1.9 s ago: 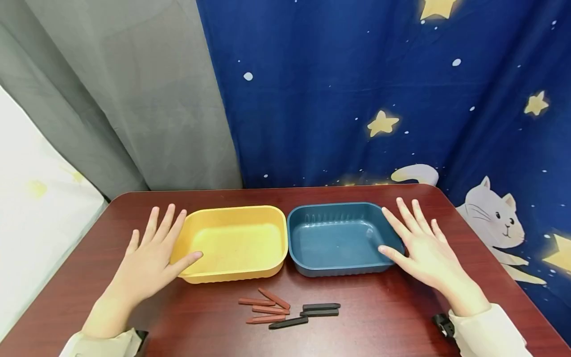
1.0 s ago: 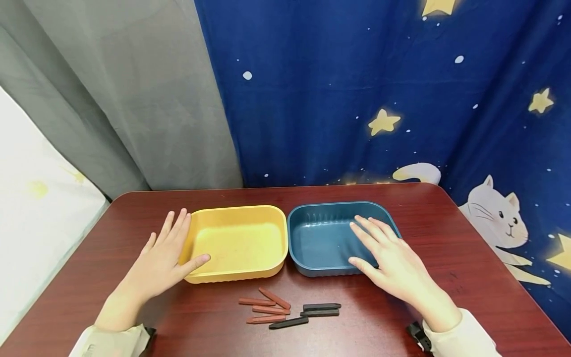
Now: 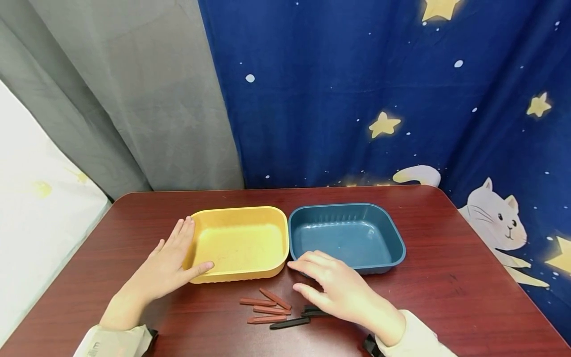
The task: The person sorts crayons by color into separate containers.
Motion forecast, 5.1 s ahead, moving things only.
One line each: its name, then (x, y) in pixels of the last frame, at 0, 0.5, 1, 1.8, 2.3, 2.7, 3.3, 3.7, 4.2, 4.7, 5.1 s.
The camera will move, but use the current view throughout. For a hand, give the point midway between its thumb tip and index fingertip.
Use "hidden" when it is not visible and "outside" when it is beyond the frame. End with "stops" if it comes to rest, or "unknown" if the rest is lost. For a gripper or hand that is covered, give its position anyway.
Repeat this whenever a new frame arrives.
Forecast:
reddish-brown crayon: (276, 298) (276, 298) (276, 298) (272, 301) (273, 304) (272, 305) (263, 305) (249, 303) (240, 280) (226, 269) (223, 257)
right hand: (285, 277) (267, 295) (265, 302) (270, 308) (271, 309) (270, 308) (256, 309) (244, 306) (236, 283) (222, 273) (219, 260)

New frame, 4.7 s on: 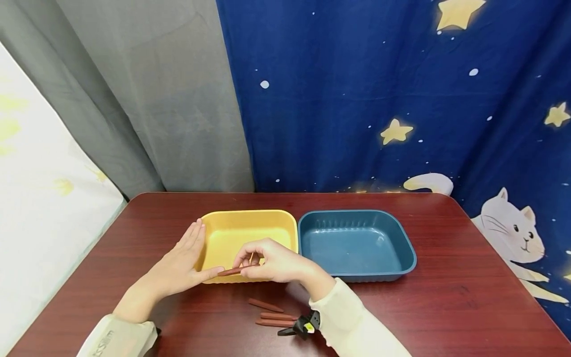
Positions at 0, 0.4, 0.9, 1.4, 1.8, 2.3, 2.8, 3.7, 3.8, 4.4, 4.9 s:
reddish-brown crayon: (237, 270) (235, 258) (238, 251) (246, 256) (251, 254) stops
right hand: (232, 273) (230, 261) (233, 256) (243, 258) (249, 257) (247, 255) (251, 246) (261, 271) (262, 276) (260, 307) (261, 312)

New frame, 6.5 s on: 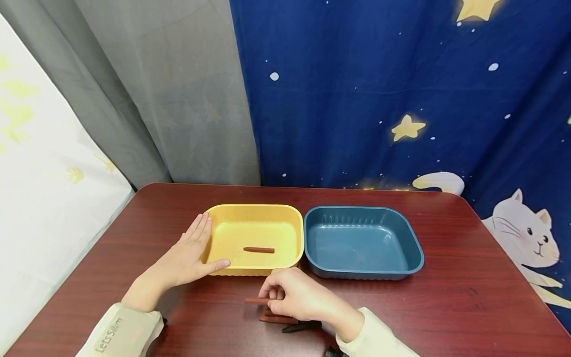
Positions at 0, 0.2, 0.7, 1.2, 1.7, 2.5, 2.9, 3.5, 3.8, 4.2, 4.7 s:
reddish-brown crayon: (264, 300) (265, 293) (263, 264) (256, 251) (255, 255) (258, 257) stops
right hand: (261, 305) (262, 297) (260, 268) (252, 255) (251, 256) (255, 257) (252, 255) (251, 258) (256, 273) (266, 294) (272, 311)

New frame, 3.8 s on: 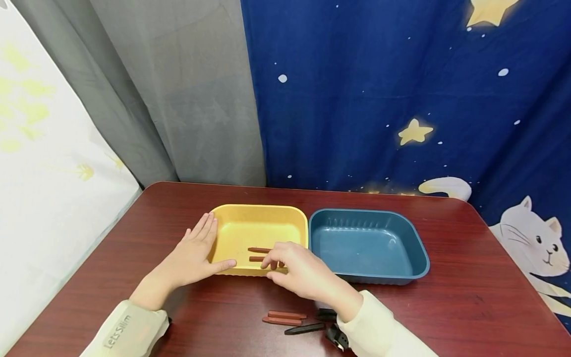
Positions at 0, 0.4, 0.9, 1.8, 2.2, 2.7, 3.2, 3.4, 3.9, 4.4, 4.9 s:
reddish-brown crayon: (287, 314) (287, 314) (287, 314) (287, 314) (284, 315) (286, 312) (286, 303) (286, 303) (281, 274) (272, 246) (266, 232)
right hand: (260, 273) (270, 294) (275, 312) (271, 316) (275, 318) (276, 314) (273, 308) (272, 305) (271, 276) (267, 247) (262, 234)

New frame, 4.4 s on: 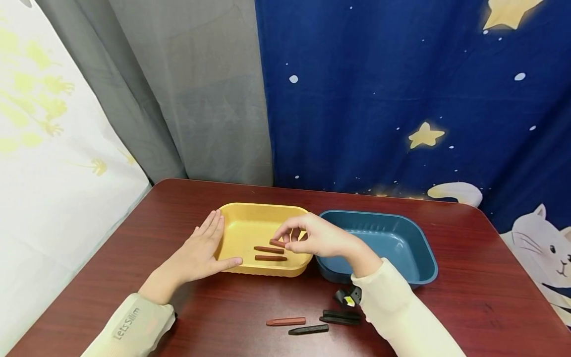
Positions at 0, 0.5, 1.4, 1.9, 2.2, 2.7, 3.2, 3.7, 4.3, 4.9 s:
reddish-brown crayon: (285, 246) (278, 233) (262, 234) (263, 240) (271, 231) stops
right hand: (274, 246) (269, 233) (255, 236) (260, 242) (261, 242) (263, 242) (268, 249) (268, 276) (267, 313) (273, 321)

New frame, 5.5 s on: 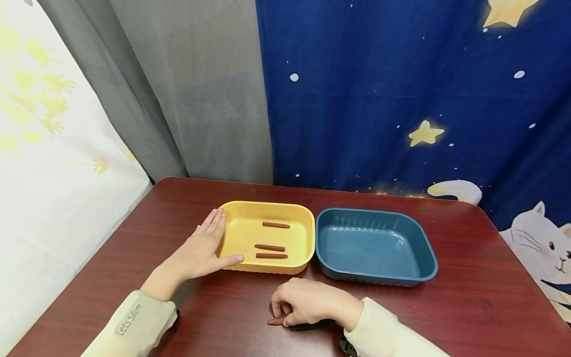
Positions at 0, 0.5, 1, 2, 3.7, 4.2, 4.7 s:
reddish-brown crayon: (285, 321) (283, 321) (279, 316) (268, 296) (264, 243) (269, 241) (271, 241)
right hand: (277, 326) (278, 326) (272, 320) (260, 299) (254, 244) (260, 242) (263, 240)

